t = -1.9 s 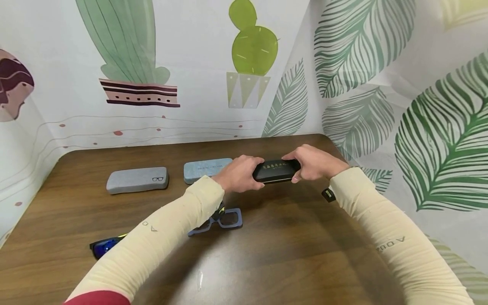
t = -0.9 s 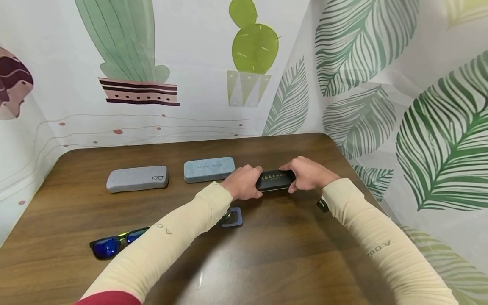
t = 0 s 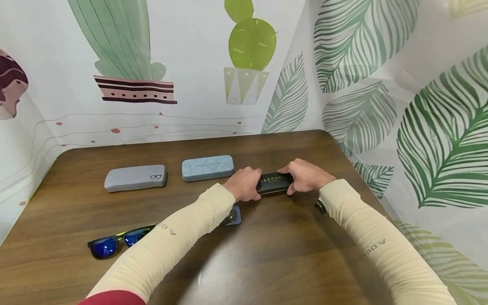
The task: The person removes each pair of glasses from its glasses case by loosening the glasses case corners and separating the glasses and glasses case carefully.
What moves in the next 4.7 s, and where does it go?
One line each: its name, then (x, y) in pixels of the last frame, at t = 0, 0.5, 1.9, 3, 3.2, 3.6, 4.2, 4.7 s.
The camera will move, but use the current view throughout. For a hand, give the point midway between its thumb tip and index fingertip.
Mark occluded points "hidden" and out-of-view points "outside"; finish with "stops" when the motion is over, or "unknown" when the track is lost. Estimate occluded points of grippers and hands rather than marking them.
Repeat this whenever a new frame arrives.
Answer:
right hand: (285, 183) (285, 183) (286, 183) (286, 181) (286, 180) (285, 172) (283, 169) (278, 168)

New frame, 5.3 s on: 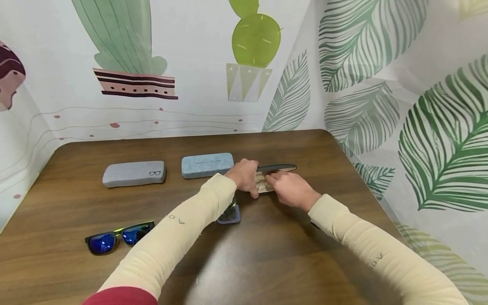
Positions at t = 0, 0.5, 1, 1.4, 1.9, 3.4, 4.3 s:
gold wire-frame glasses: (266, 183) (266, 183) (267, 183) (271, 185) (276, 197) (276, 210) (276, 210)
right hand: (274, 183) (275, 181) (279, 178) (284, 182) (287, 196) (286, 165) (287, 177)

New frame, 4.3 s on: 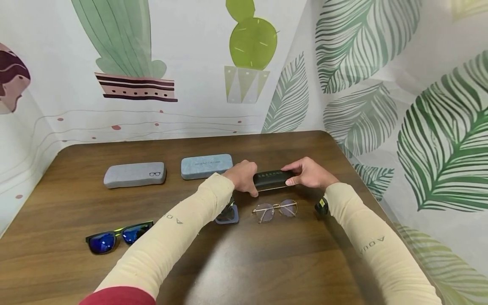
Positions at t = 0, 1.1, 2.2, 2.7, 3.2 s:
black glasses case: (272, 180) (274, 183) (274, 160) (272, 160) (269, 160)
left hand: (256, 189) (256, 189) (258, 167) (257, 164) (253, 157)
right hand: (285, 177) (286, 183) (287, 161) stops

